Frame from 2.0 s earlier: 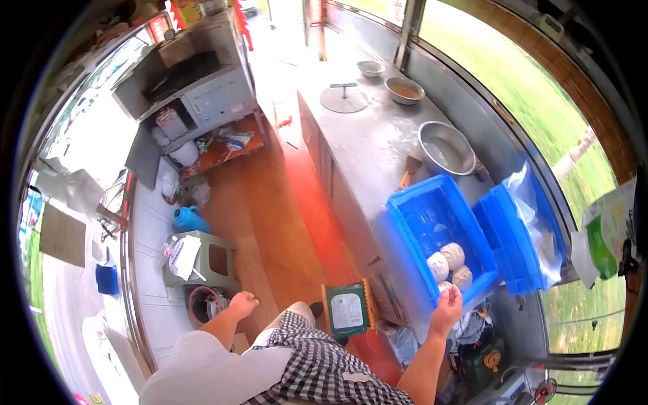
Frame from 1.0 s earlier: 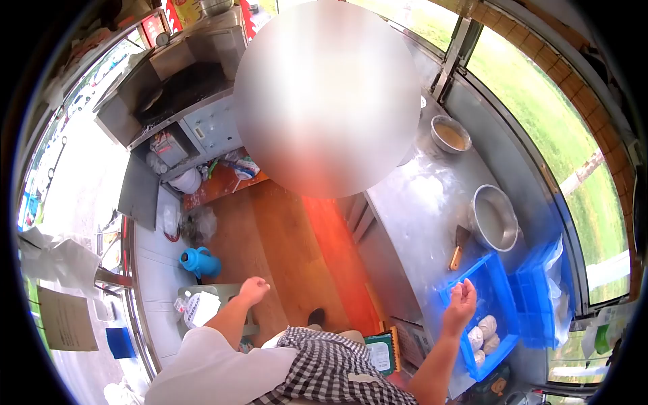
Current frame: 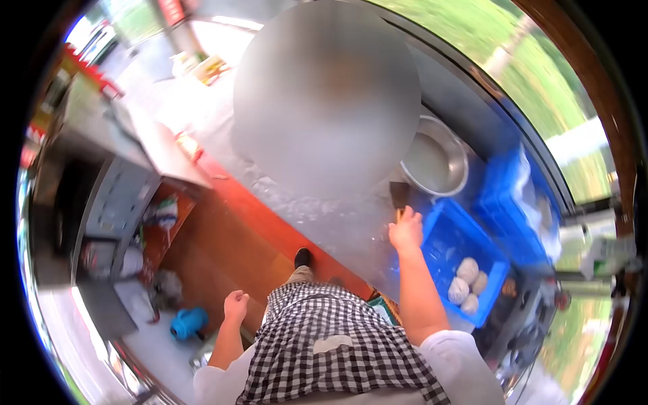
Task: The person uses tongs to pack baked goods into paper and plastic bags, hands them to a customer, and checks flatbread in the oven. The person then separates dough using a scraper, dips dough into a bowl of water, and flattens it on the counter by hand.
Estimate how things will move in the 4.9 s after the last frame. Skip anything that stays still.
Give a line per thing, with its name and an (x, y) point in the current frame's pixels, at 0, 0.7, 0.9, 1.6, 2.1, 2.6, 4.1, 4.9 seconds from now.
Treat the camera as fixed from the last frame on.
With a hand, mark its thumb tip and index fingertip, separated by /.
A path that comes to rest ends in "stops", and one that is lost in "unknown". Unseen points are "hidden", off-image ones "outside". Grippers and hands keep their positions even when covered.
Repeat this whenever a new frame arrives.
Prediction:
metal scraper with wooden handle: (399, 204) (435, 181) (429, 173) (475, 254) (500, 296) (494, 288) (481, 282) (496, 293)
left hand: (246, 295)/(242, 292) (272, 185)/(272, 177) (315, 193)/(315, 184) (459, 244)/(462, 237) (467, 305)/(476, 293) (465, 312)/(479, 289) (462, 310)/(475, 292) (463, 311)/(477, 295)
right hand: (393, 227)/(409, 210) (438, 191)/(442, 186) (437, 180)/(437, 175) (487, 268)/(488, 261) (510, 306)/(513, 302) (504, 294)/(508, 288) (491, 286)/(492, 280) (509, 294)/(509, 292)

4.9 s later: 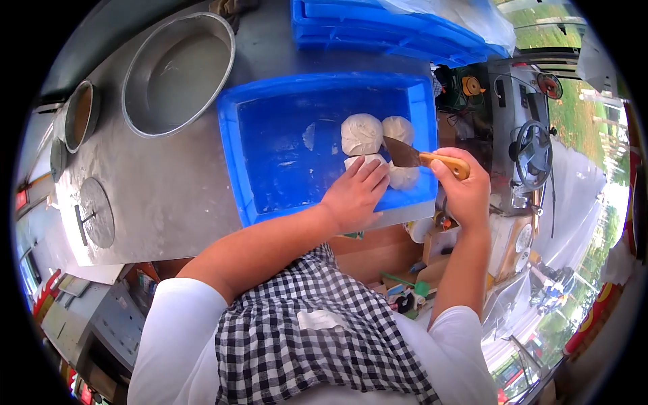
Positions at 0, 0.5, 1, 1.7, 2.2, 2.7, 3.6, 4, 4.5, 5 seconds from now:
metal scraper with wooden handle: (419, 159) (424, 181) (420, 174) (397, 183) (385, 171) (272, 127) (156, 54) (162, 61) (119, 77) (110, 148)
piece of white dough: (366, 167) (366, 167) (368, 172) (357, 174) (277, 146) (180, 85) (180, 84) (188, 81) (115, 120) (125, 185)
left hand: (378, 211)/(387, 175) (381, 211)/(384, 175) (362, 214)/(362, 166) (369, 214)/(352, 158) (284, 144)/(279, 117) (176, 98)/(175, 71) (163, 85)/(155, 78) (165, 71)/(171, 75) (88, 113)/(106, 99) (120, 180)/(107, 172)
right hand: (437, 162)/(440, 154) (433, 180)/(435, 179) (438, 170)/(435, 168) (413, 177)/(407, 176) (422, 171)/(416, 163) (337, 125)/(336, 117) (180, 35)/(189, 41) (183, 44)/(193, 49) (161, 38)/(167, 41) (134, 117)/(144, 113)

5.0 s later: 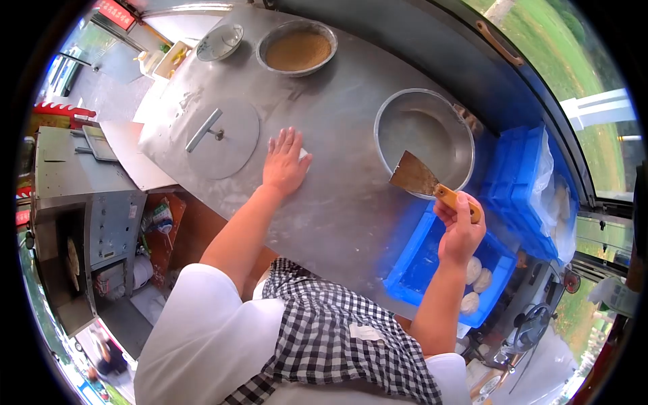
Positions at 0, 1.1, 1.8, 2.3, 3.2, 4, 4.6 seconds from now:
metal scraper with wooden handle: (433, 186) (362, 183) (362, 173) stops
left hand: (309, 156)/(298, 133) (306, 196)/(319, 170) (250, 178)/(253, 159) (243, 178)/(245, 162) (247, 174)/(249, 159) stops
right hand: (464, 196)/(459, 193) (342, 207)/(354, 185) (264, 168)/(272, 139) (240, 168)/(254, 150) (302, 51)/(291, 56) (293, 115)/(284, 122) (292, 132)/(282, 138)

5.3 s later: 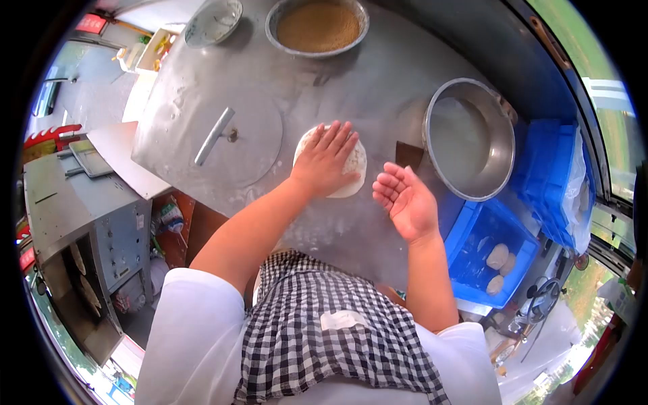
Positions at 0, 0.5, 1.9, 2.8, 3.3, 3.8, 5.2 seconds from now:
piece of white dough: (330, 162) (332, 164) (331, 170) (331, 170) (331, 171) (331, 172) (324, 174)
left hand: (357, 172)/(355, 133) (355, 195)/(368, 167) (325, 196)/(316, 158) (332, 167)/(328, 132) (322, 202)/(319, 164) (317, 205)/(308, 166) (198, 158)/(180, 140)
right hand: (409, 170)/(388, 169) (416, 196)/(400, 194) (359, 157)/(345, 156) (365, 146)/(350, 147) (367, 174)/(348, 171) (371, 178)/(355, 178) (326, 167)/(329, 155)

